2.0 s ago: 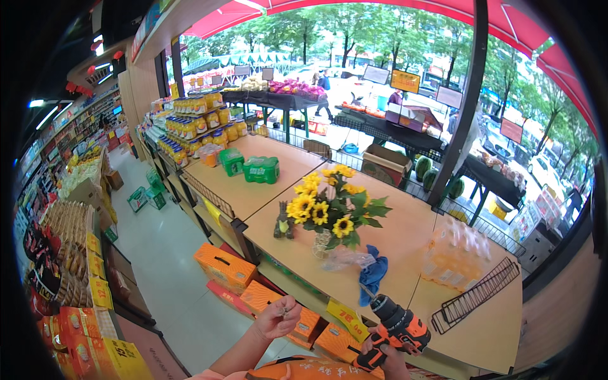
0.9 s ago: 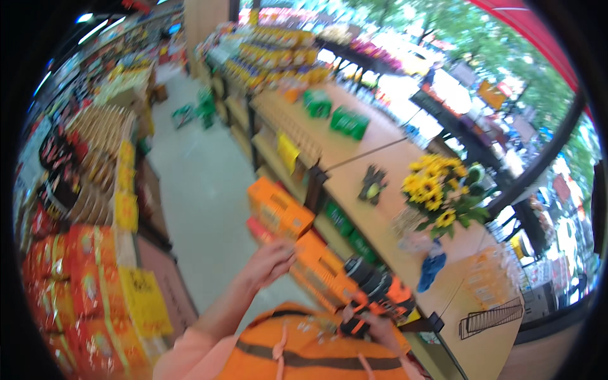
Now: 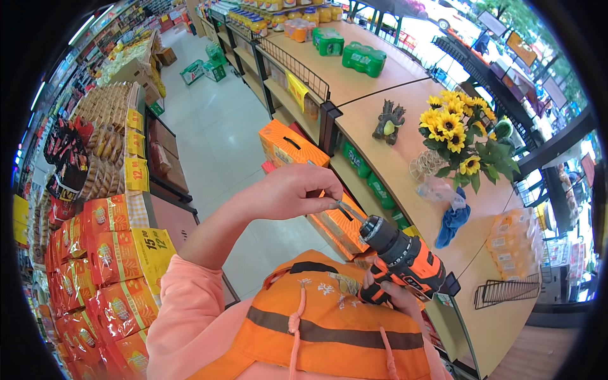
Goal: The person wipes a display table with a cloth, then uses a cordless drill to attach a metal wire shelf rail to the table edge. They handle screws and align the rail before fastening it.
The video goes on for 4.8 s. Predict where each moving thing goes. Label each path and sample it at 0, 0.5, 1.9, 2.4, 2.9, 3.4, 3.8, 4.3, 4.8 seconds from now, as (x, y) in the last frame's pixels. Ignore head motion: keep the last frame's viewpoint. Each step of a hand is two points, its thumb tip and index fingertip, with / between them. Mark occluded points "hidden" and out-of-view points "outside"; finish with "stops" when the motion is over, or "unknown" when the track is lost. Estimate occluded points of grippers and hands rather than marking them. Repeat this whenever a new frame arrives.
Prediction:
orange and black cordless drill: (409, 260) (406, 261) (408, 224) (291, 125) (272, 60) (282, 34) (284, 23) (300, 22) (296, 38)
left hand: (331, 204)/(332, 198) (328, 205)/(329, 202) (279, 233)/(282, 232) (209, 207)/(212, 203) (192, 142)/(195, 141) (210, 88)/(213, 87) (231, 57)/(233, 58) (256, 43)/(257, 47) (261, 44)/(258, 49)
right hand: (377, 286)/(367, 259) (375, 287)/(364, 262) (392, 249)/(372, 232) (281, 148)/(269, 143) (264, 73)/(257, 73) (275, 41)/(273, 42) (277, 29)/(280, 30) (289, 26)/(292, 32) (288, 42)/(289, 42)

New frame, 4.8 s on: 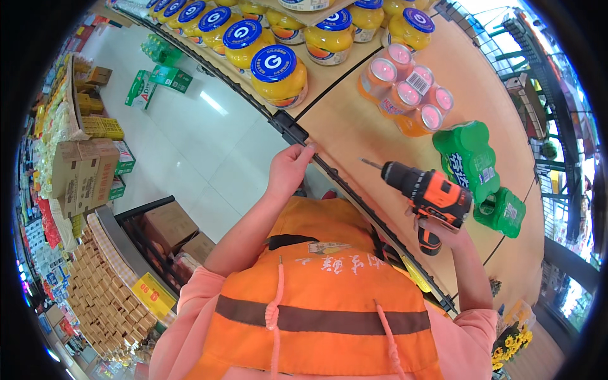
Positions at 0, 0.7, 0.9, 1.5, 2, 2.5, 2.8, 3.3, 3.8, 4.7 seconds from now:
orange and black cordless drill: (433, 196) (389, 183) (389, 179) (387, 175) (387, 168) (386, 168) (386, 165) (384, 165) (385, 162) (447, 276)
left hand: (311, 145)/(309, 162) (325, 154)/(320, 170) (328, 155)/(321, 169) (331, 152)/(329, 167) (335, 152)/(333, 167) (337, 154)/(332, 168) (338, 152)/(334, 167) (336, 153)/(334, 166) (337, 155)/(333, 166) (306, 188)/(322, 173)
right hand: (422, 225)/(416, 202) (409, 198)/(400, 177) (409, 190)/(397, 170) (404, 159)/(390, 150) (406, 143)/(389, 138) (404, 142)/(389, 136) (400, 134)/(385, 132) (396, 136)/(382, 133) (390, 129)/(378, 129) (417, 300)/(421, 264)

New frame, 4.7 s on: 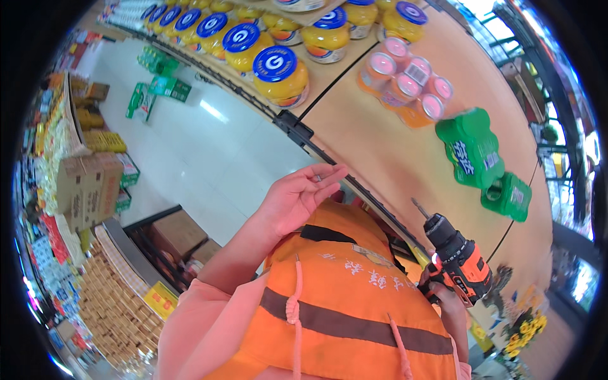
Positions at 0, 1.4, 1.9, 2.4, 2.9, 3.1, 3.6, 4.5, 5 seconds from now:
orange and black cordless drill: (460, 263) (392, 289) (348, 286) (370, 291) (394, 302) (396, 306) (465, 334) (474, 291) (472, 289)
small metal screw: (318, 178) (372, 193) (381, 204) (388, 213) (410, 214) (409, 216) hidden hidden hidden
left hand: (315, 184)/(330, 169) (374, 180)/(375, 191) (376, 191)/(372, 202) (398, 201)/(395, 215) (410, 203)/(417, 220) (406, 200)/(414, 216) (410, 241)/(420, 232) (390, 235)/(398, 231) (392, 238)/(398, 235)
right hand: (432, 289)/(433, 254) (363, 288)/(371, 270) (342, 290)/(367, 272) (348, 292)/(367, 278) (360, 297)/(371, 288) (363, 302)/(374, 292) (439, 341)/(452, 330) (489, 289)/(487, 280) (488, 281)/(485, 274)

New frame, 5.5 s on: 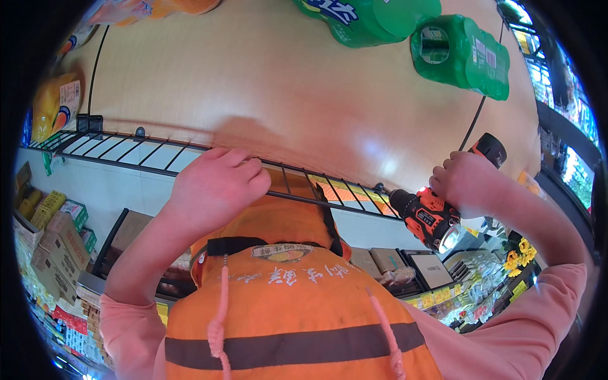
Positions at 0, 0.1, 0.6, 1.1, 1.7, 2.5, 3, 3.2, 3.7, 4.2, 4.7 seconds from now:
orange and black cordless drill: (431, 217) (432, 216) (435, 207) (436, 204) (435, 205) (433, 206) (430, 201) (448, 194) (487, 216) (363, 330) (324, 330)
left hand: (243, 187)/(247, 180) (244, 188)/(248, 179) (249, 191)/(250, 186) (251, 194)/(254, 189) (253, 194)/(253, 190) (254, 194)/(254, 190) (256, 193)/(257, 189) (254, 191)/(256, 187) (242, 186)/(249, 178) (268, 153)/(280, 127) (380, 221)/(397, 204)
right hand: (454, 193)/(449, 188) (453, 190)/(450, 188) (449, 179)/(447, 177) (449, 181)/(447, 175) (448, 178)/(446, 175) (446, 175)/(441, 172) (444, 168)/(419, 164) (461, 167)/(432, 155) (455, 246)/(461, 222) (333, 337)/(351, 309) (307, 334)/(317, 318)

